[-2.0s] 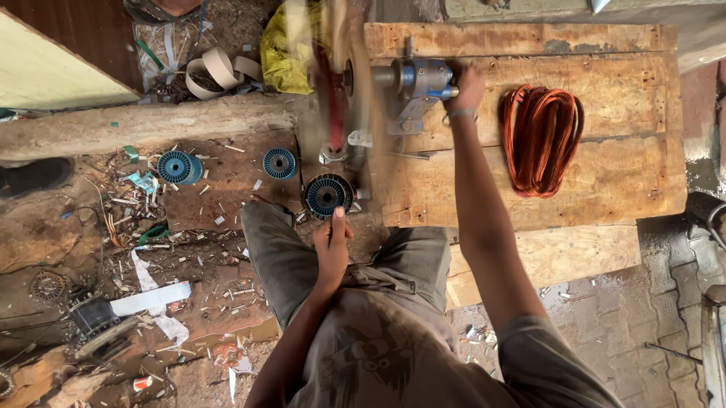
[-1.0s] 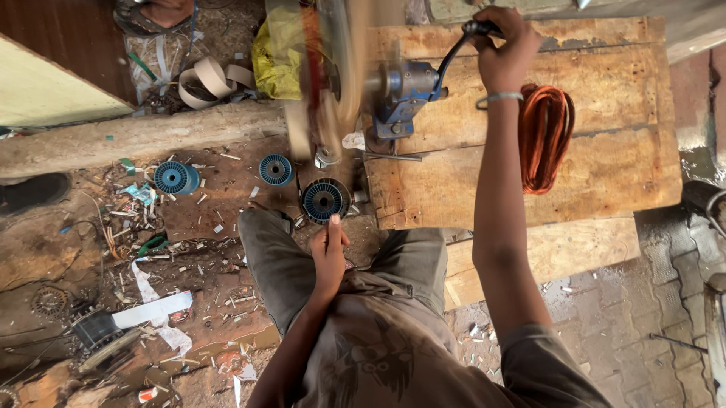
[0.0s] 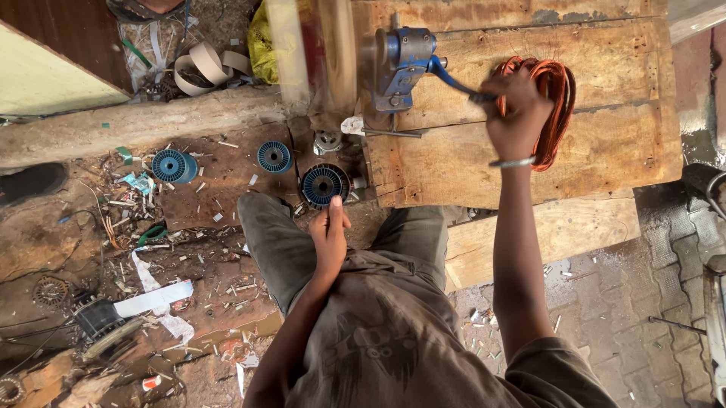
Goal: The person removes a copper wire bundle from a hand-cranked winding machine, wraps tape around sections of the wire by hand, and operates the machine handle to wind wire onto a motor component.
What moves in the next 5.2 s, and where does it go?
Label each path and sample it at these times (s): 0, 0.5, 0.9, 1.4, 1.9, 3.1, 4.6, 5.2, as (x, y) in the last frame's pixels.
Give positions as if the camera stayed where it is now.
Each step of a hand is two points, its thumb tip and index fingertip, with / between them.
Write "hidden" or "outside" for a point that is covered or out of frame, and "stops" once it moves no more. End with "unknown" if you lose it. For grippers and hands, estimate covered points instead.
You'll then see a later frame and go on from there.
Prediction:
blue crank handle with black grip: (463, 90) (447, 11) (430, 88) (465, 79) (438, 17) (447, 7) (437, 35) (428, 99)
left hand: (335, 202)/(344, 227) (335, 202)/(343, 227) (334, 202)/(343, 227) (337, 206)/(345, 231) (334, 202)/(342, 226) (336, 206)/(342, 232) (321, 179)/(327, 215) (308, 148)/(314, 183)
right hand: (486, 84)/(484, 83) (458, 4)/outside (433, 99)/(432, 92) (493, 72)/(488, 67) (449, 15)/(444, 8) (461, 5)/outside (443, 31)/(436, 24) (429, 110)/(430, 103)

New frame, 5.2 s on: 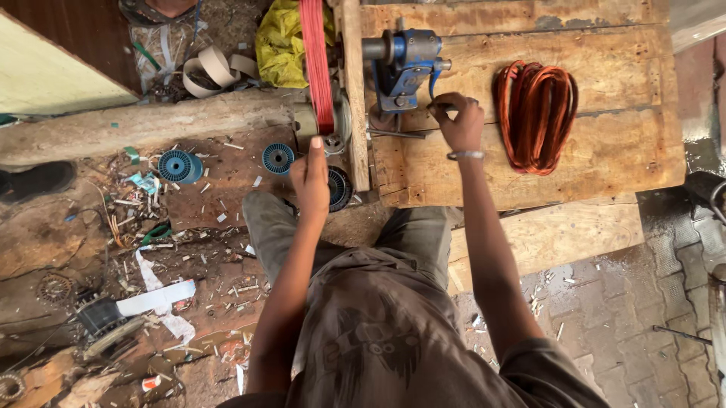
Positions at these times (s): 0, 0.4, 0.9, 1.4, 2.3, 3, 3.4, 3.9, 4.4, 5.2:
blue crank handle with black grip: (433, 97) (442, 129) stops
wooden winding frame with white pegs: (353, 62) (345, 56) (356, 88) (348, 93) (329, 103) stops
dark red copper wire coil: (316, 66) (310, 44) (324, 105) (318, 100) (305, 91) (305, 94) (312, 96) (305, 92) (303, 84) (301, 74)
left hand: (315, 146)/(320, 181) (319, 169)/(327, 203) (323, 119)/(302, 74) (315, 66)/(312, 67) (279, 65)/(291, 56) (293, 69)/(290, 76) (292, 69)/(292, 76) (294, 81)/(294, 73) (284, 86)/(310, 121) (302, 108)/(314, 110)
right hand: (434, 110)/(435, 102) (458, 153)/(448, 119) (398, 85)/(391, 85) (298, 129)/(267, 75) unknown

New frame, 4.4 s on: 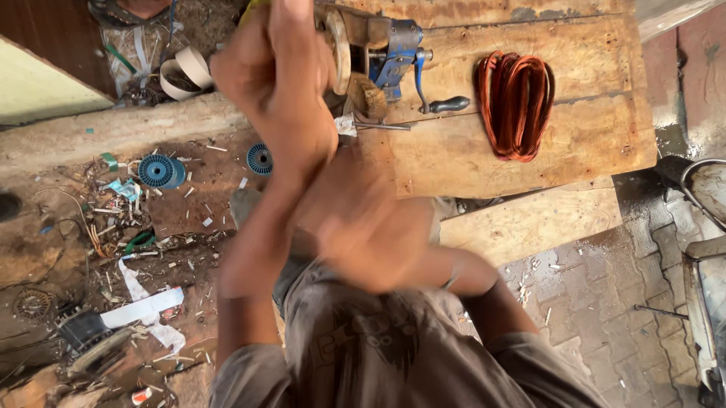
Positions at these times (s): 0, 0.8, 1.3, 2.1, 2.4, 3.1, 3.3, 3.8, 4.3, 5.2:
dark red copper wire coil: (306, 52) (301, 47) (299, 60) (291, 30) (271, 51) (345, 187) (345, 176) (349, 158) (356, 185) (359, 162)
left hand: (299, 35)/(321, 74) (303, 80)/(313, 84) (283, 56)/(280, 54) outside unknown
right hand: (450, 195)/(436, 192) (379, 65)/(372, 72) (343, 169)/(344, 172) (302, 101)/(287, 101) (283, 103)/(277, 100) (361, 150)/(361, 156) (349, 163)/(352, 152) (351, 135)/(358, 138) (350, 130)/(354, 132) (366, 134)/(370, 132)

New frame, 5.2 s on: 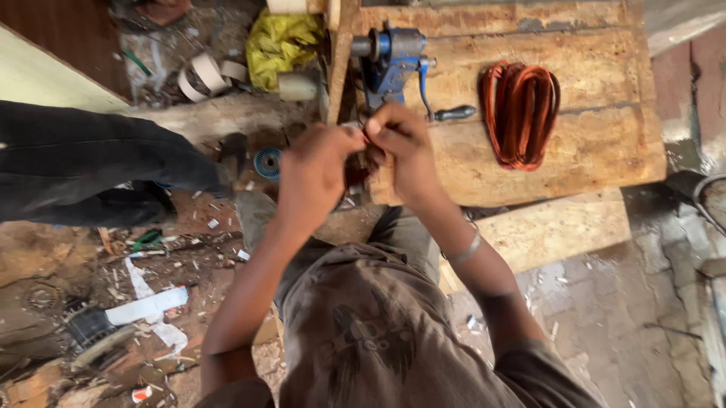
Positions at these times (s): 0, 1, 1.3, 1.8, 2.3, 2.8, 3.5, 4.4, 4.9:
blue crank handle with black grip: (436, 113) (436, 113) (436, 113) (436, 113) (423, 97) (426, 84) (432, 17) (426, 97) (445, 20)
wooden winding frame with white pegs: (339, 51) (339, 51) (339, 51) (339, 51) (334, 44) (319, 38) (323, 37) (318, 49) (322, 34)
dark red copper wire coil: (358, 159) (349, 155) (443, 115) (523, 82) (513, 90) stops
left hand: (353, 142)/(353, 139) (292, 141)/(285, 130) (319, 136)/(321, 105) (300, 103)/(285, 87) (300, 129)/(315, 141) (320, 184)/(329, 204) (324, 181)/(332, 205) stops
right hand: (366, 130)/(371, 129) (392, 190)/(396, 190) (480, 180)/(479, 180) (505, 115)/(515, 106) (421, 100)/(426, 76) (432, 86)/(426, 66) outside (430, 112)/(432, 112) outside

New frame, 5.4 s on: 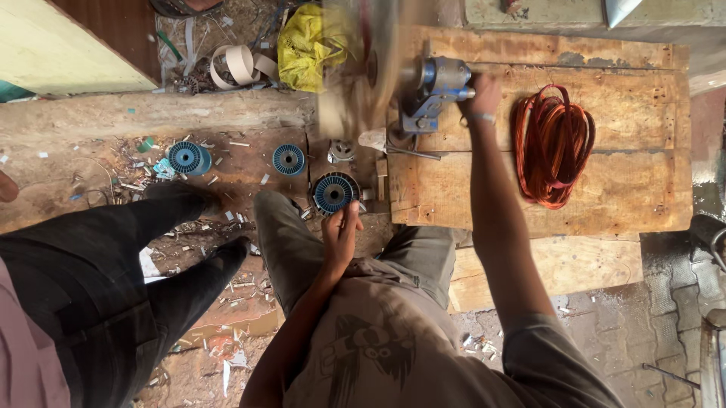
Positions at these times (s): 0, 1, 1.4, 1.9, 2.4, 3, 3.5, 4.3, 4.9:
blue crank handle with black grip: (465, 93) (488, 36) (463, 93) (484, 114) (478, 35) (458, 130) (499, 62) (455, 120) (492, 42)
dark red copper wire coil: hidden (364, 85) (364, 68) (350, 75) (356, 61) (353, 61) (346, 68) (342, 69) (338, 65)
right hand: (459, 80)/(463, 81) (509, 24)/(503, 14) (456, 95)/(464, 93) (504, 125)/(504, 122) (489, 37)/(493, 19) (463, 147)/(465, 139) (516, 54)/(525, 42) (463, 138)/(462, 129) (514, 30)/(518, 16)

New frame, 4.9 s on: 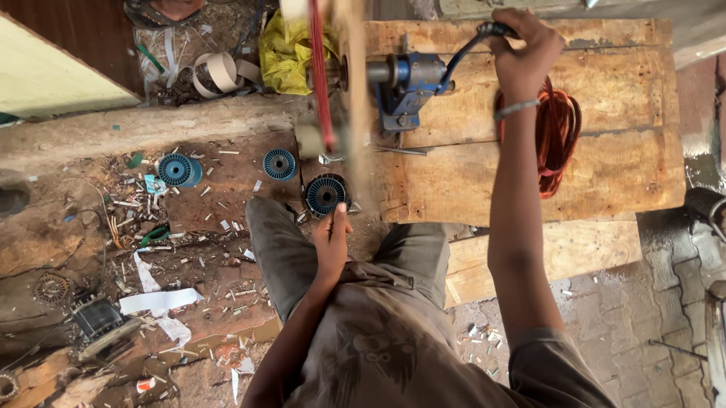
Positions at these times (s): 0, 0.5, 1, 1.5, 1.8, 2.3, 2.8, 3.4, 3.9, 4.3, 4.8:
blue crank handle with black grip: (472, 43) (448, 93) (471, 116) (454, 37) (451, 87) (468, 113) (452, 32) (443, 129) (469, 45) (449, 75) (453, 126)
dark red copper wire coil: (320, 75) (334, 61) (333, 89) (330, 66) (335, 87) (324, 76) (326, 59) (323, 74) (323, 69) (329, 91) (319, 77)
right hand: (493, 31)/(495, 17) (446, 94)/(447, 84) (491, 116)/(487, 115) (466, 35)/(465, 21) (441, 91)/(447, 80) (484, 117)/(484, 111) (460, 27)/(463, 15) (454, 145)/(454, 137) (489, 29)/(492, 18) (439, 67)/(439, 59) (467, 135)/(468, 132)

